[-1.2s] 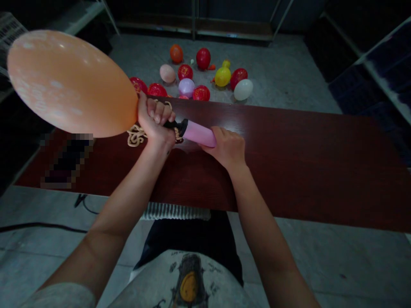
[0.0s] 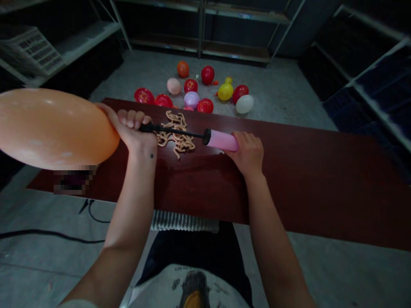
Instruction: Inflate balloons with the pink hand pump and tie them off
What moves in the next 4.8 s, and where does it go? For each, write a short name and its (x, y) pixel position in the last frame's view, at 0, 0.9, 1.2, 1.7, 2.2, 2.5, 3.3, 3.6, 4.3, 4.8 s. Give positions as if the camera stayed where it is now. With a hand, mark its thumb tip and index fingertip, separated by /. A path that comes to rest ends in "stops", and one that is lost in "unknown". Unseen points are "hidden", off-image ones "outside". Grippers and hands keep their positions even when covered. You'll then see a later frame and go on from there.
peach printed balloon: (55, 128) (95, 111) (71, 118) (67, 116) (104, 104) (92, 111) (52, 119) (81, 110) (84, 111) (64, 121)
pink hand pump: (216, 139) (201, 141) (213, 139) (217, 140) (201, 141) (199, 139) (217, 140) (202, 145) (205, 139) (220, 139)
left hand: (102, 103)/(125, 123) (146, 101)/(153, 127) (126, 106)/(134, 126) (131, 108)/(139, 127) (158, 109)/(164, 127) (149, 109)/(153, 125) (122, 112)/(130, 127) (148, 108)/(158, 131) (144, 110)/(148, 125) (129, 110)/(135, 127)
right hand: (223, 145)/(231, 135) (209, 150)/(216, 139) (224, 146)/(231, 135) (226, 147)/(233, 136) (212, 151)/(217, 141) (211, 148)/(217, 136) (228, 147)/(234, 137) (213, 155)/(219, 146) (219, 147)/(222, 136) (233, 143)/(239, 134)

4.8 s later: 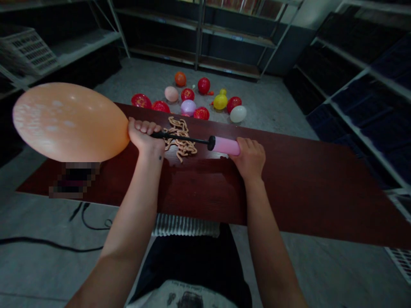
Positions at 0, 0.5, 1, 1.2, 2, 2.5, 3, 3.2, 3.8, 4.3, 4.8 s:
peach printed balloon: (71, 122) (102, 119) (109, 113) (95, 115) (68, 107) (112, 110) (86, 113) (73, 117) (81, 124) (90, 119) (70, 123)
pink hand pump: (220, 145) (205, 150) (200, 146) (206, 146) (214, 146) (205, 148) (209, 145) (219, 145) (208, 148) (197, 147) (216, 144)
left hand: (134, 114)/(139, 131) (156, 112)/(164, 137) (155, 111)/(165, 134) (148, 111)/(159, 132) (129, 100)/(146, 124) (159, 108)/(170, 135) (144, 108)/(153, 129) (135, 110)/(143, 129) (145, 112)/(156, 136) (156, 113)/(161, 135) (136, 115)/(142, 131)
right hand: (231, 149)/(236, 141) (215, 159)/(221, 152) (212, 154)/(217, 148) (218, 152)/(223, 144) (223, 154)/(230, 148) (214, 156)/(219, 149) (221, 150)/(225, 143) (231, 149)/(234, 142) (216, 155)/(223, 149) (213, 153)/(215, 148) (230, 149)/(232, 141)

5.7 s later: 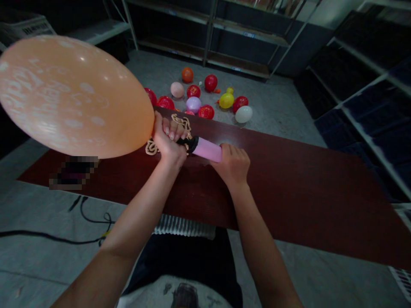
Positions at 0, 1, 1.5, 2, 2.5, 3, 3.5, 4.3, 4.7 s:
peach printed balloon: (75, 96) (64, 113) (81, 119) (102, 116) (62, 103) (68, 111) (101, 100) (67, 112) (72, 111)
pink hand pump: (202, 148) (231, 145) (214, 147) (207, 147) (227, 147) (222, 150) (207, 149) (229, 146) (225, 148)
left hand: (153, 112)/(166, 134) (137, 101)/(143, 130) (153, 111)/(163, 139) (162, 110)/(170, 136) (139, 104)/(149, 128) (135, 112)/(144, 130) (159, 111)/(172, 133) (132, 111)/(140, 128) (134, 110)/(149, 130)
right hand: (214, 152)/(221, 151) (247, 147)/(250, 140) (227, 149)/(231, 143) (222, 152)/(224, 144) (239, 152)/(242, 144) (230, 156)/(236, 151) (218, 158)/(222, 151) (244, 147)/(248, 141) (232, 153)/(239, 147)

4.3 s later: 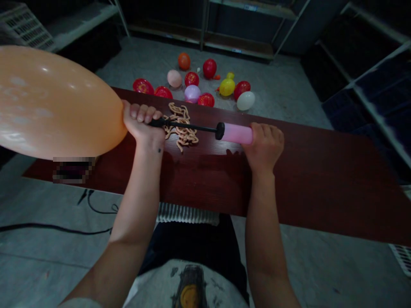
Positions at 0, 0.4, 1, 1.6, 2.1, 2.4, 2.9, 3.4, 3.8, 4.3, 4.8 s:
peach printed balloon: (55, 103) (59, 101) (89, 97) (61, 103) (73, 114) (89, 111) (90, 100) (64, 110) (61, 114) (99, 90) (84, 100)
pink hand pump: (230, 133) (225, 135) (201, 133) (225, 132) (221, 132) (206, 133) (201, 132) (226, 132) (223, 134) (208, 138) (204, 134)
left hand: (125, 100)/(134, 118) (127, 98)/(144, 119) (149, 98)/(161, 121) (127, 101)/(136, 117) (119, 101)/(132, 118) (145, 102)/(161, 123) (147, 101)/(157, 122) (125, 104)/(137, 121) (114, 101)/(129, 120) (154, 104)/(166, 125) (145, 101)/(155, 124)
right hand: (246, 133)/(250, 127) (233, 140)/(241, 134) (217, 140)/(220, 135) (239, 136)/(242, 129) (234, 137)/(239, 130) (224, 136)/(226, 129) (221, 136)/(221, 129) (242, 135)/(243, 127) (236, 138)/(241, 131) (223, 144)/(226, 138) (222, 140)/(222, 133)

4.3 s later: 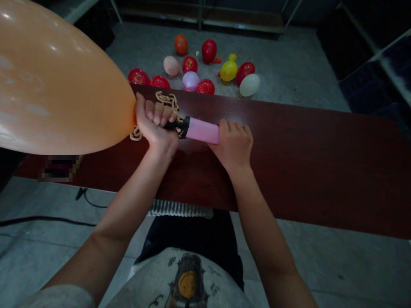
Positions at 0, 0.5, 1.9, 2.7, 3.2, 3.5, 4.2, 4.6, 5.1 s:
peach printed balloon: (58, 81) (44, 94) (67, 78) (37, 116) (33, 93) (47, 94) (36, 114) (28, 107) (43, 83)
pink hand pump: (196, 129) (192, 125) (195, 126) (217, 121) (196, 129) (193, 127) (219, 123) (217, 125) (192, 129)
left hand: (131, 95)/(147, 117) (121, 92)/(134, 117) (134, 87)/(148, 113) (95, 98)/(109, 114) (105, 89)/(141, 116) (125, 93)/(144, 115) (102, 97)/(113, 114) (100, 92)/(118, 114) (116, 88)/(146, 116)
right hand: (215, 135)/(219, 129) (214, 131)/(215, 123) (213, 134)/(215, 128) (238, 124)/(241, 114) (210, 135)/(217, 129) (212, 129)/(215, 126) (239, 124)/(242, 114) (231, 127)/(238, 120) (209, 133)/(213, 129)

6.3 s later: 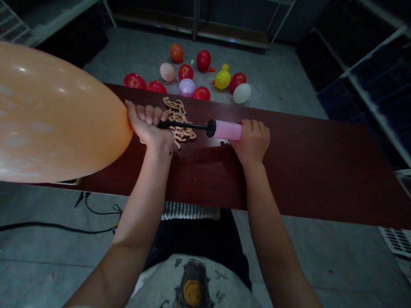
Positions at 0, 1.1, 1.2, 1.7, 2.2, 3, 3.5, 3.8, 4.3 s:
peach printed balloon: (58, 115) (55, 104) (57, 104) (81, 101) (70, 92) (49, 113) (61, 85) (63, 88) (72, 115)
pink hand pump: (221, 129) (228, 126) (232, 126) (209, 131) (201, 131) (228, 128) (203, 133) (201, 131) (230, 125)
left hand: (119, 96)/(145, 118) (124, 96)/(136, 119) (118, 96)/(131, 118) (131, 97)/(150, 120) (139, 87)/(156, 120) (105, 91)/(127, 119) (134, 86)/(157, 121) (136, 86)/(156, 120) (111, 94)/(126, 116)
right hand: (233, 133)/(240, 126) (245, 129)/(248, 119) (249, 128)/(251, 117) (226, 135)/(228, 130) (218, 135)/(219, 130) (240, 132)/(244, 125) (216, 139)/(221, 134) (219, 136)/(219, 131) (249, 128)/(249, 117)

